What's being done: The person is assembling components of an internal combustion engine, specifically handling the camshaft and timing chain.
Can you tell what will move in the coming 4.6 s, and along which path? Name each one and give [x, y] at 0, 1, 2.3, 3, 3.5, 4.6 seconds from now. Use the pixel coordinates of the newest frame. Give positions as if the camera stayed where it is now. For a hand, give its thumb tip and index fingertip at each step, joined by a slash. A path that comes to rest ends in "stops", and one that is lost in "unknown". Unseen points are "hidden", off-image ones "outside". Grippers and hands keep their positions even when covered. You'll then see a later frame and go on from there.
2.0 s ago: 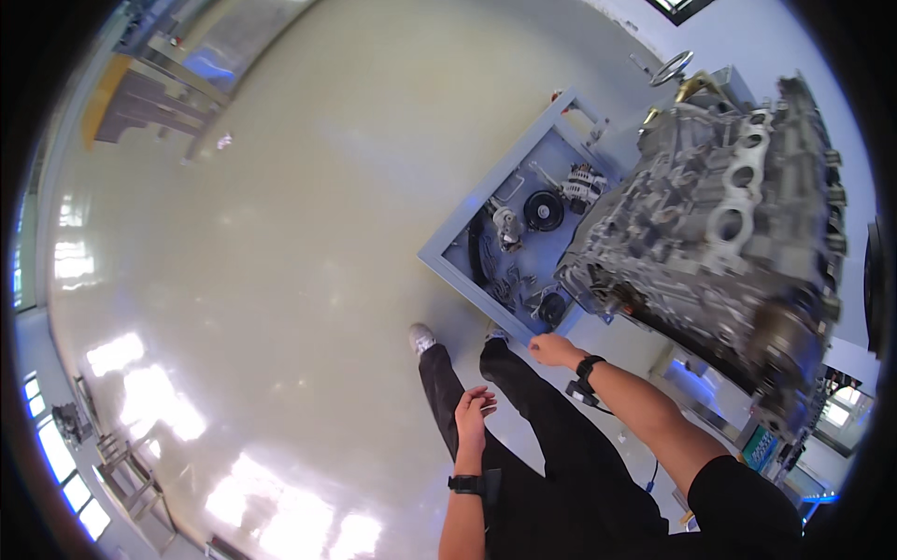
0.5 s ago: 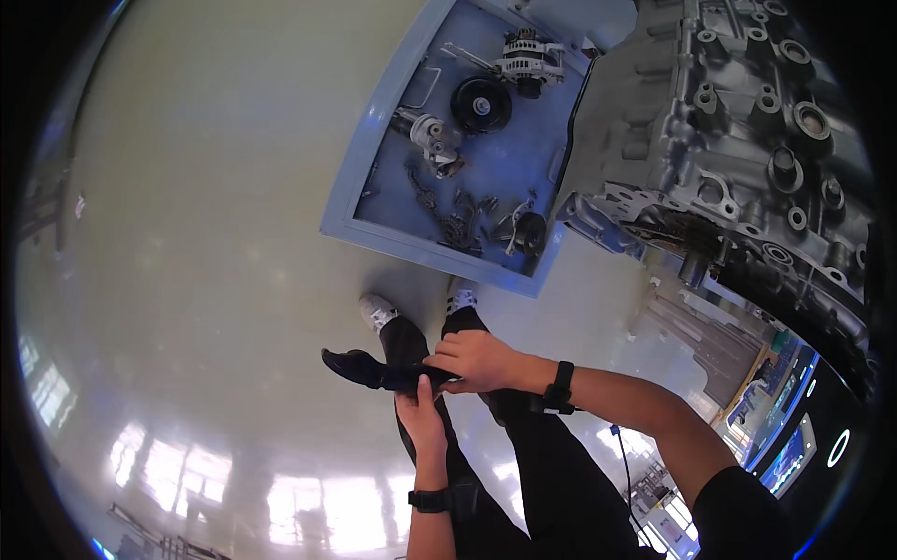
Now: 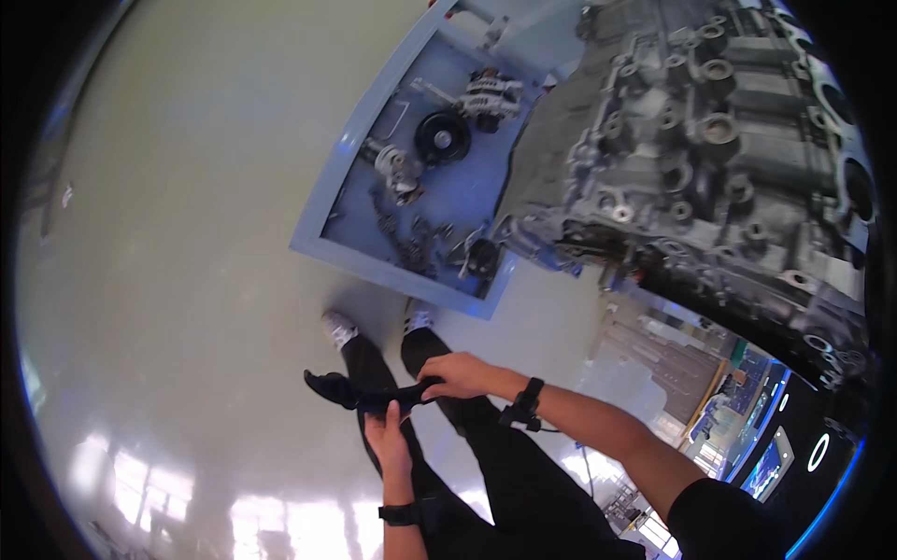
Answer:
black curved timing chain guide: [364, 398] [337, 363] [341, 355] [355, 227] [373, 271] [373, 271]
metal timing chain: [398, 241] [398, 241] [398, 241] [433, 227] [487, 360] hidden
left hand: [402, 397]/[394, 388] [366, 370]/[361, 365] [377, 375]/[379, 372] [371, 243]/[360, 240] [368, 388]/[366, 381] [535, 399]/[531, 393]
right hand: [437, 394]/[434, 375] [415, 348]/[416, 340] [428, 246]/[431, 242] [462, 256]/[469, 250] [515, 364]/[524, 356] unknown

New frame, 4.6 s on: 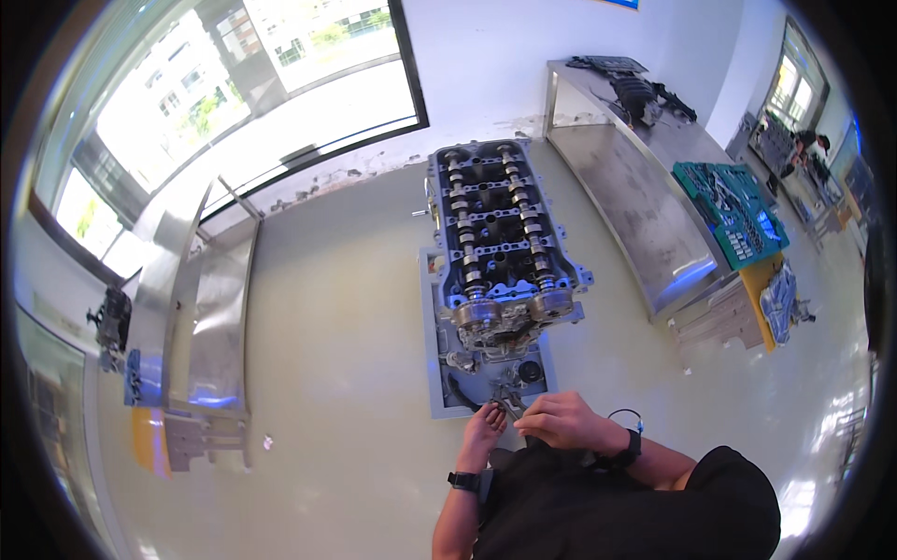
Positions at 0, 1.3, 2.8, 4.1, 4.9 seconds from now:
metal timing chain: [510, 410] [475, 402] [377, 342] [530, 322] [474, 360]
left hand: [489, 403]/[496, 405] [485, 402]/[480, 384] [330, 315]/[329, 298] [438, 308]/[437, 296] [473, 334]/[479, 320]
right hand: [525, 432]/[522, 425] [503, 409]/[490, 385] [471, 377]/[472, 368] [635, 308]/[638, 306] [498, 376]/[499, 363]

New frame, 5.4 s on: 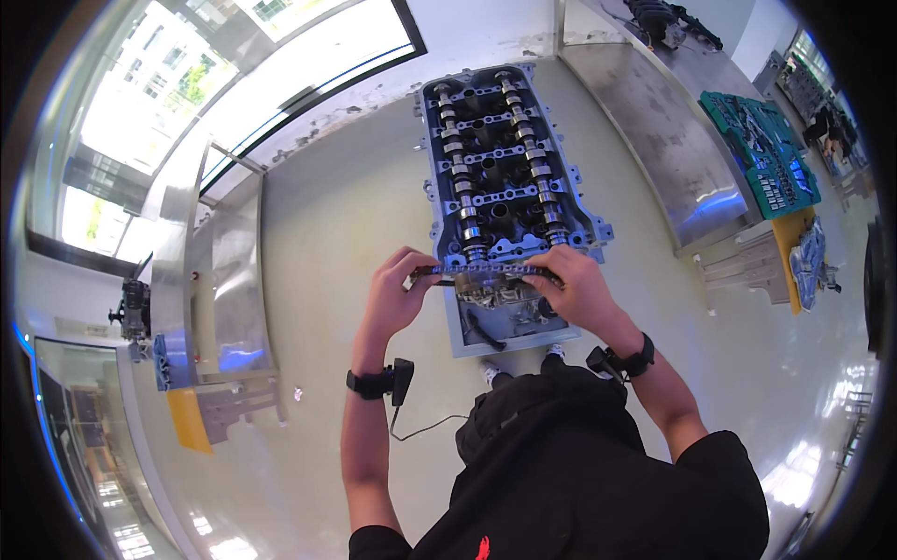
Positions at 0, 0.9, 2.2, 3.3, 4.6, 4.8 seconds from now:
metal timing chain: [485, 269] [519, 254] [513, 255] [548, 249] [538, 258] [531, 256]
left hand: [437, 277]/[434, 265] [474, 271]/[476, 253] [458, 278]/[461, 262] [525, 262]/[521, 250] stops
right hand: [533, 282]/[535, 268] [577, 256]/[578, 241] [568, 254]/[571, 237] [583, 257]/[579, 243] [565, 272]/[571, 263] [555, 276]/[560, 268]

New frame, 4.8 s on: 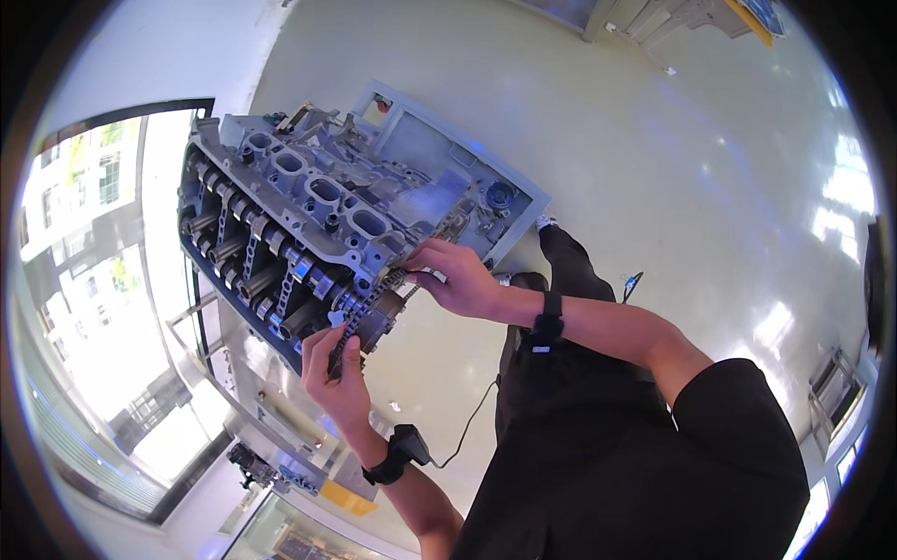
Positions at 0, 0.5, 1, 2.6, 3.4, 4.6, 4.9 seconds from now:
metal timing chain: [363, 309] [365, 310] [363, 306] [353, 302] [352, 309] [391, 225] [387, 207]
left hand: [358, 338]/[345, 329] [356, 341]/[341, 334] [351, 343]/[339, 334] [342, 341]/[330, 332] [378, 347]/[338, 334] [438, 386]/[431, 381] [472, 395]/[467, 390]
right hand: [416, 279]/[413, 269] [418, 290]/[417, 271] [411, 303]/[413, 294] [401, 300]/[408, 273] [401, 302]/[408, 278] [438, 253]/[444, 234] [437, 237]/[444, 220]

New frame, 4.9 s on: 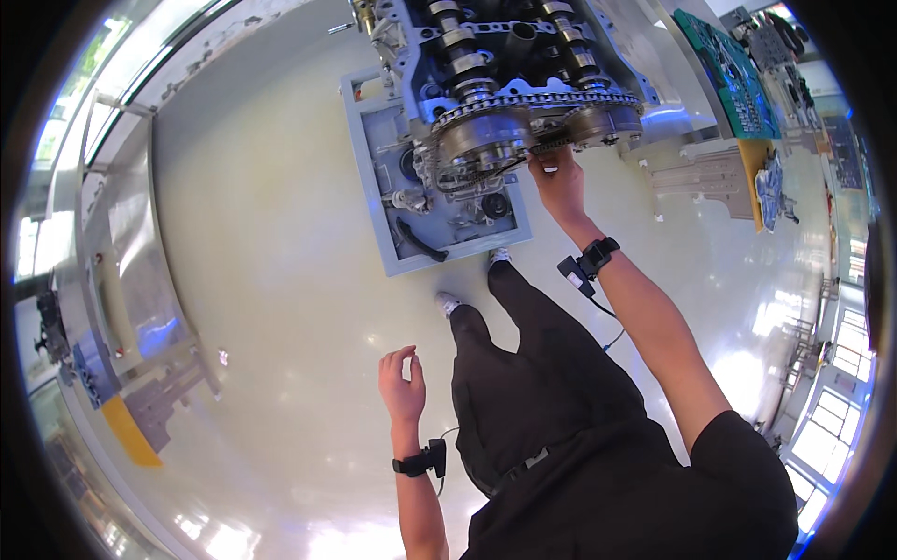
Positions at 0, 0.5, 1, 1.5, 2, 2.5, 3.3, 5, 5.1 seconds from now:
metal timing chain: [526, 101] [533, 91] [531, 83] [528, 61] [518, 45] [532, 110] [527, 162] [537, 121] [543, 121]
left hand: [418, 358]/[417, 349] [428, 367]/[427, 360] [438, 364]/[438, 358] [450, 363]/[451, 357] [464, 354]/[464, 349] [461, 349]/[462, 344] [451, 216]/[362, 159] [346, 220]/[277, 179] [339, 224]/[271, 185]
right hand: [526, 161]/[540, 155] [548, 148]/[559, 152] [583, 143]/[597, 130] [579, 136]/[603, 119] [597, 133]/[603, 123] [601, 144]/[607, 140] [586, 169]/[629, 104] [578, 138]/[583, 127] [582, 136]/[588, 125]

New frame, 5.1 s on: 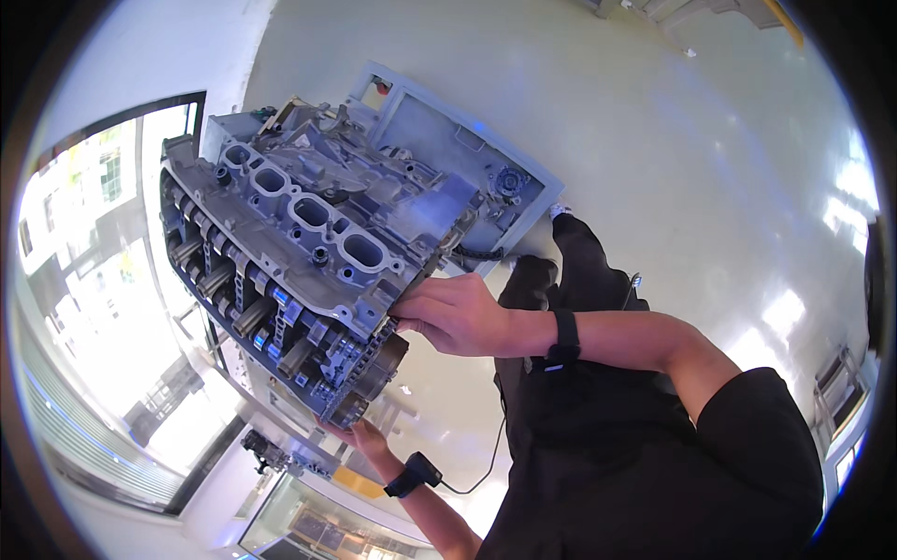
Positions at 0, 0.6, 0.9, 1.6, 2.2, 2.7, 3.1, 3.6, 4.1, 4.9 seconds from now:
metal timing chain: [369, 351] [365, 349] [368, 342] [372, 344] [366, 305] [388, 225] [384, 209] [402, 227] [433, 251] [452, 232]
left hand: [356, 419]/[320, 407] [348, 423]/[318, 409] [344, 424]/[316, 410] [359, 408]/[323, 392] [392, 371]/[361, 361] [428, 323]/[395, 308] [461, 297]/[416, 281] [454, 299]/[416, 279] [446, 282]/[433, 281] [467, 269]/[461, 270]
right hand: [404, 330]/[400, 315] [416, 330]/[400, 320] [422, 321]/[411, 306] [426, 321]/[416, 311] [522, 344]/[506, 329] [554, 373]/[546, 357] [537, 376]/[530, 358] [545, 356]/[542, 338] [467, 269]/[468, 249] [476, 250]/[476, 242]

